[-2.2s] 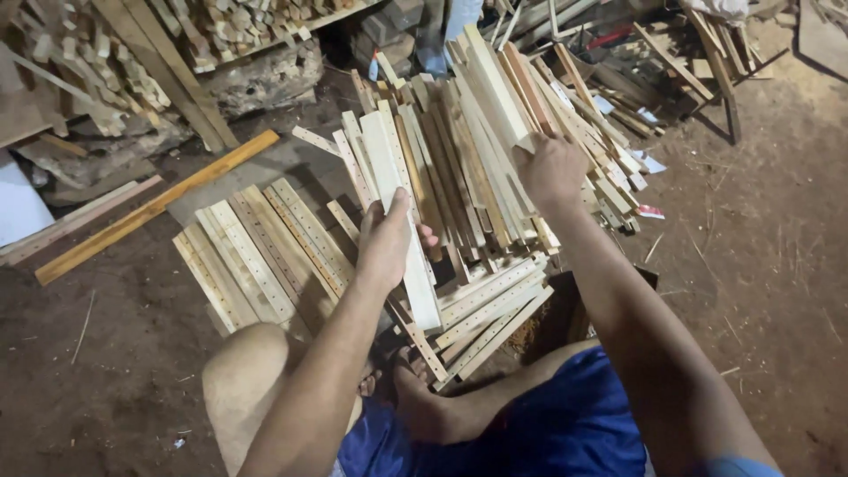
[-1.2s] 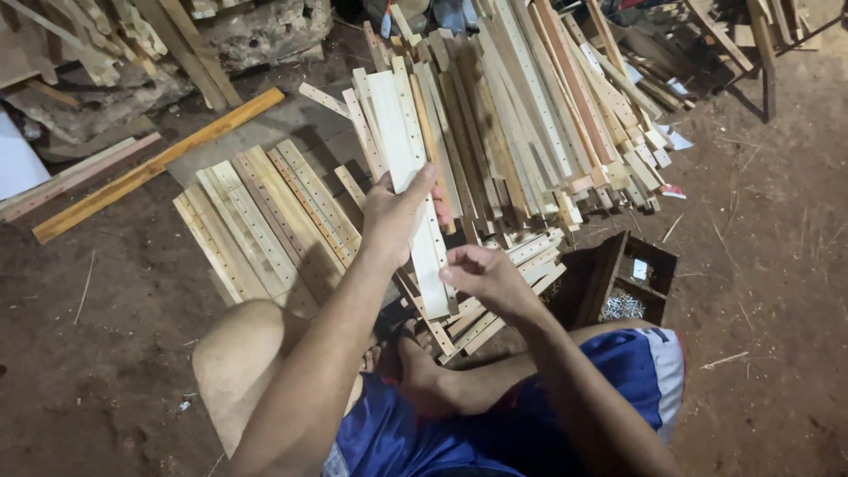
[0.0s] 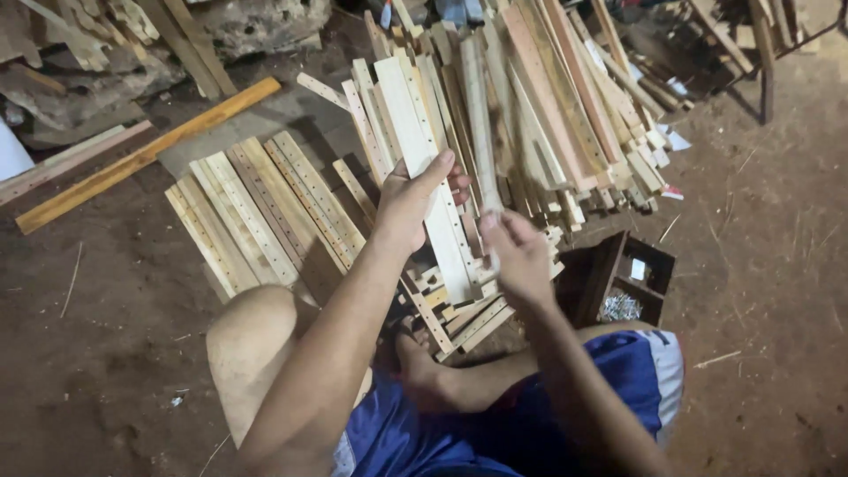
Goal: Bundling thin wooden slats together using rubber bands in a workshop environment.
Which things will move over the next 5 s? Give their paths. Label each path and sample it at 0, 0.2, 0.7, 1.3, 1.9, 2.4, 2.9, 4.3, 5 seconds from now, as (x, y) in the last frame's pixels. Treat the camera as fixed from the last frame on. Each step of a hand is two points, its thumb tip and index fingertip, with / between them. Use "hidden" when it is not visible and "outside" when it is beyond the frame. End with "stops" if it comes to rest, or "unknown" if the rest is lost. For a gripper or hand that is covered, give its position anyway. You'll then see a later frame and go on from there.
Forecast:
bundle of pale wooden slats: (428, 180) (441, 185) (419, 178) (449, 194) (495, 215) (489, 214) (488, 215) (512, 229) (514, 228)
orange rubber band: hidden hidden hidden hidden hidden hidden (625, 277) (542, 248) (544, 245)
left hand: (451, 153)/(440, 165) (465, 169)/(444, 175) (436, 153)/(421, 160) (468, 171)/(452, 179) (524, 194)/(503, 194) (517, 191)/(498, 193) (522, 199)/(499, 194) (535, 245)/(525, 221) (542, 258)/(540, 229)
right hand: (489, 217)/(485, 211) (465, 245)/(458, 238) (553, 245)/(500, 233) (429, 302)/(453, 260) (631, 286)/(639, 285) (622, 282)/(638, 286) (626, 273)/(635, 280) (550, 246)/(547, 258) (574, 233)/(564, 231)

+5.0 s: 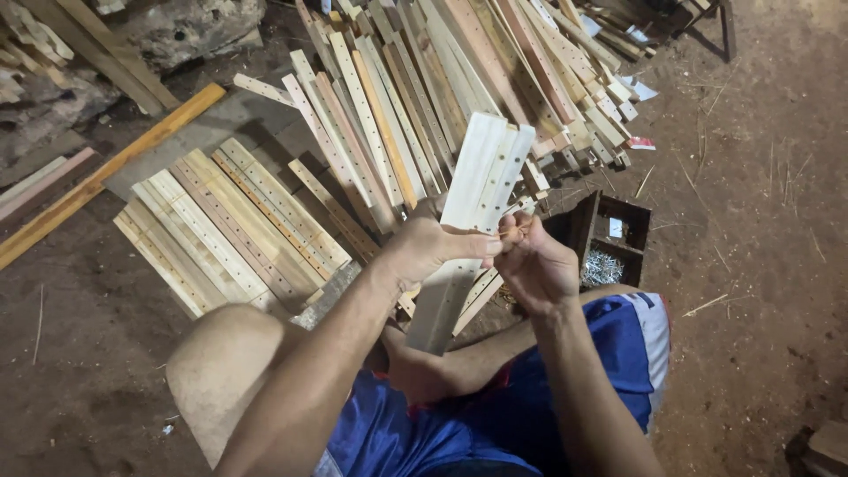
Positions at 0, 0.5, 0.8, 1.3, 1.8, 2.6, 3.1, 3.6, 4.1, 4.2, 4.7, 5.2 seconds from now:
bundle of pale wooden slats: (466, 225) (481, 233) (487, 261) (496, 258) (490, 263) (469, 262) (489, 247) (455, 241) (453, 253) (452, 254) (483, 223) (446, 223)
orange rubber band: (507, 235) (520, 223) (530, 242) hidden hidden (485, 231) (513, 228) (477, 213) (523, 212) (519, 220) (476, 198) (433, 176)
left hand: (499, 253)/(494, 222) (512, 263)/(504, 227) (513, 301)/(481, 242) (512, 285)/(499, 257) (499, 289)/(493, 264) (516, 256)/(509, 267) (530, 265)/(499, 211) (495, 237)/(487, 207) (503, 256)/(493, 230) (503, 260)/(495, 226) (502, 233)/(501, 184) (473, 178)/(464, 187)
right hand: (536, 218)/(525, 218) (584, 200)/(533, 203) (513, 227)/(509, 220) (570, 146)/(514, 157) (509, 182)/(516, 144) (521, 195)/(510, 228) (540, 203)/(518, 191) (586, 196)/(549, 219) (592, 136)/(544, 198) (549, 176)/(544, 218) (448, 245)/(453, 208) (448, 291)/(477, 209)

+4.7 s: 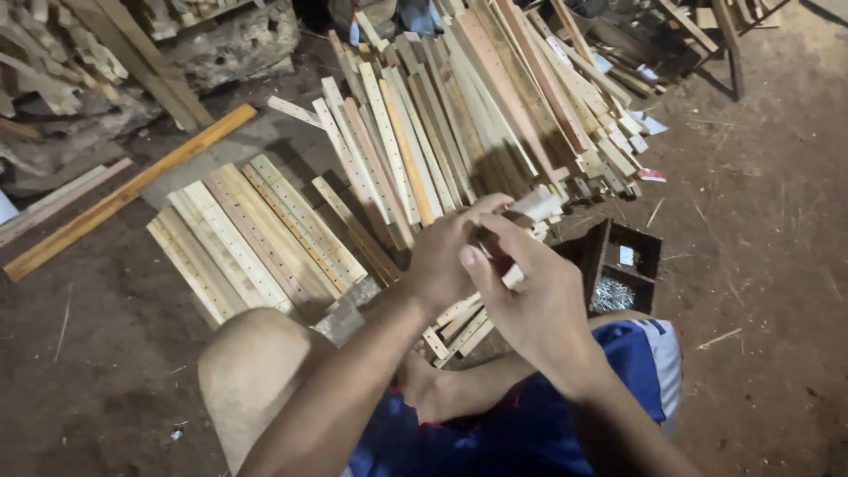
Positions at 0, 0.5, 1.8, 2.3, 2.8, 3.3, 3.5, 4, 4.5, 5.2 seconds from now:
bundle of pale wooden slats: (497, 238) (462, 236) (518, 266) (499, 263) (490, 261) (486, 257) (488, 255) (480, 264) (475, 268) (490, 274)
orange rubber band: (493, 213) (453, 191) hidden (462, 338) (454, 334) (450, 332) (452, 332) (432, 343) (422, 346) (439, 349)
orange rubber band: hidden hidden hidden hidden hidden hidden hidden (575, 246) (526, 250) (525, 257)
left hand: (515, 248)/(515, 203) (491, 193)/(481, 202) (525, 297)/(510, 288) (532, 242)/(521, 249) (522, 228)/(508, 242) (517, 222)/(497, 244) (521, 217)/(500, 241) (514, 223)/(502, 222) (512, 226)/(501, 250) (530, 233)/(510, 260)
right hand: (466, 254)/(472, 220) (461, 302)/(491, 225) (523, 251)/(527, 222) (630, 254)/(629, 256) (612, 289)/(638, 286) (614, 287)/(626, 286) (626, 285)/(631, 289) (585, 243)/(584, 244) (524, 234)/(525, 250) (564, 282)/(568, 282)

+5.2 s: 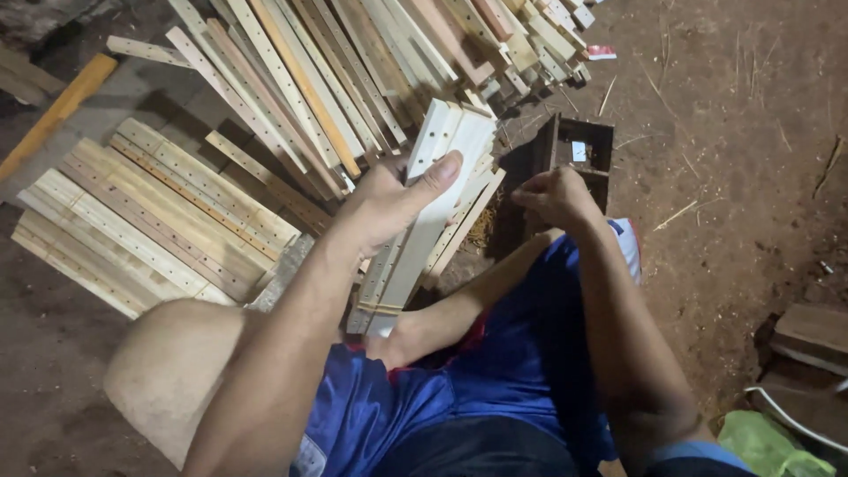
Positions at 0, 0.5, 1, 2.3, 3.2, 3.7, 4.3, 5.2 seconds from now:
bundle of pale wooden slats: (421, 215) (398, 231) (404, 231) (345, 211) (241, 175) (218, 186) (219, 180) (209, 195)
orange rubber band: (379, 309) (379, 325) hidden hidden (392, 220) (376, 265) hidden hidden
orange rubber band: (457, 188) (460, 193) (426, 156) (367, 160) (168, 105) (206, 109) (192, 137) (176, 148)
left hand: (454, 160)/(445, 193) (442, 163)/(441, 200) (465, 234)/(445, 188) (394, 155)/(381, 132) (129, 87)/(204, 96) (181, 80)/(238, 100) (221, 166)/(215, 160) (274, 157)/(259, 148)
right hand: (516, 201)/(521, 200) (461, 158)/(457, 176) (482, 128)/(449, 128) (443, 159)/(438, 136) (485, 170)/(421, 165) (370, 283)/(370, 262) (289, 251)/(305, 211) (278, 219)/(277, 198)

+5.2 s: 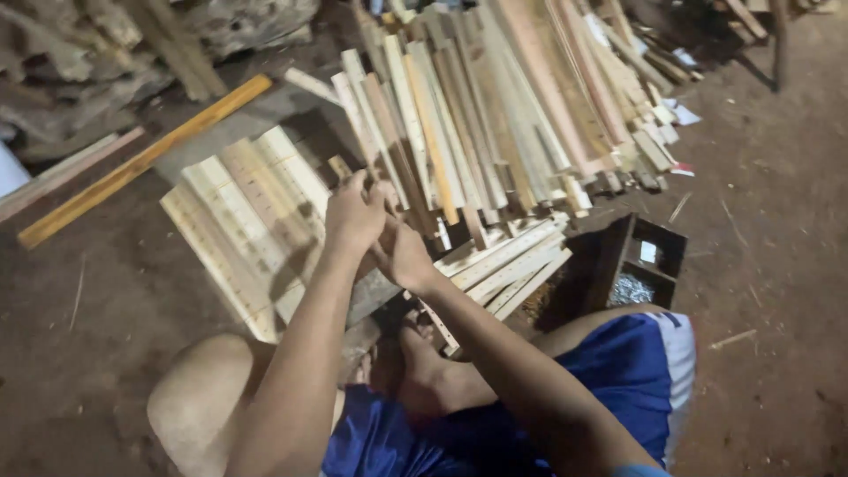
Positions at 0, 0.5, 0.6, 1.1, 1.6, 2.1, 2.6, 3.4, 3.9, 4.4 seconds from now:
bundle of pinkish and pale wooden slats: (558, 80) (558, 80) (558, 80) (558, 80) (552, 72) (512, 152) (469, 183) (458, 186) stops
yellowish drilled wooden slat: (583, 69) (583, 69) (572, 76) (531, 88) (490, 135) stops
light brown wooden slat: hidden hidden hidden hidden hidden (586, 79) (586, 79) (572, 64) (522, 92) (497, 136)
left hand: (377, 189)/(363, 178) (521, 169)/(520, 163) (524, 164)/(523, 158) (488, 154)/(486, 154) (490, 158)/(480, 158) (500, 122)/(507, 144) (470, 132)/(473, 149) (456, 134)/(463, 150) (450, 134)/(457, 152) (441, 137)/(453, 154)
right hand: (365, 242)/(367, 223) (584, 167)/(591, 160) (588, 156)/(605, 153) (534, 185)/(540, 194) (570, 141)/(583, 147) (539, 195)/(522, 211) (537, 191)/(539, 186) (585, 134)/(600, 134) (534, 148)/(539, 160) (571, 127)/(579, 126)

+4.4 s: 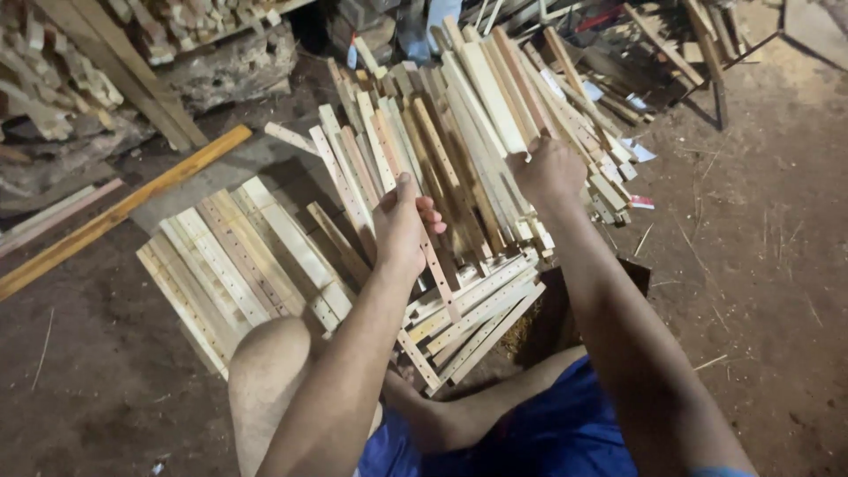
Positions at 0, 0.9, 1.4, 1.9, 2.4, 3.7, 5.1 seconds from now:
bundle of pinkish and pale wooden slats: (417, 216) (422, 214) (418, 246) (339, 240) (302, 234) (307, 237) (396, 221)
left hand: (403, 175)/(415, 190) (413, 177)/(424, 193) (411, 208)/(410, 228) (329, 198)/(353, 214) (295, 194)/(324, 203) (333, 208)/(322, 219) (408, 192)/(395, 198)
right hand: (522, 162)/(529, 161) (455, 251)/(450, 250) (413, 317)/(418, 322) (388, 263)/(399, 285) (406, 201)/(409, 203) (412, 258)/(418, 239) (535, 275)/(489, 261)

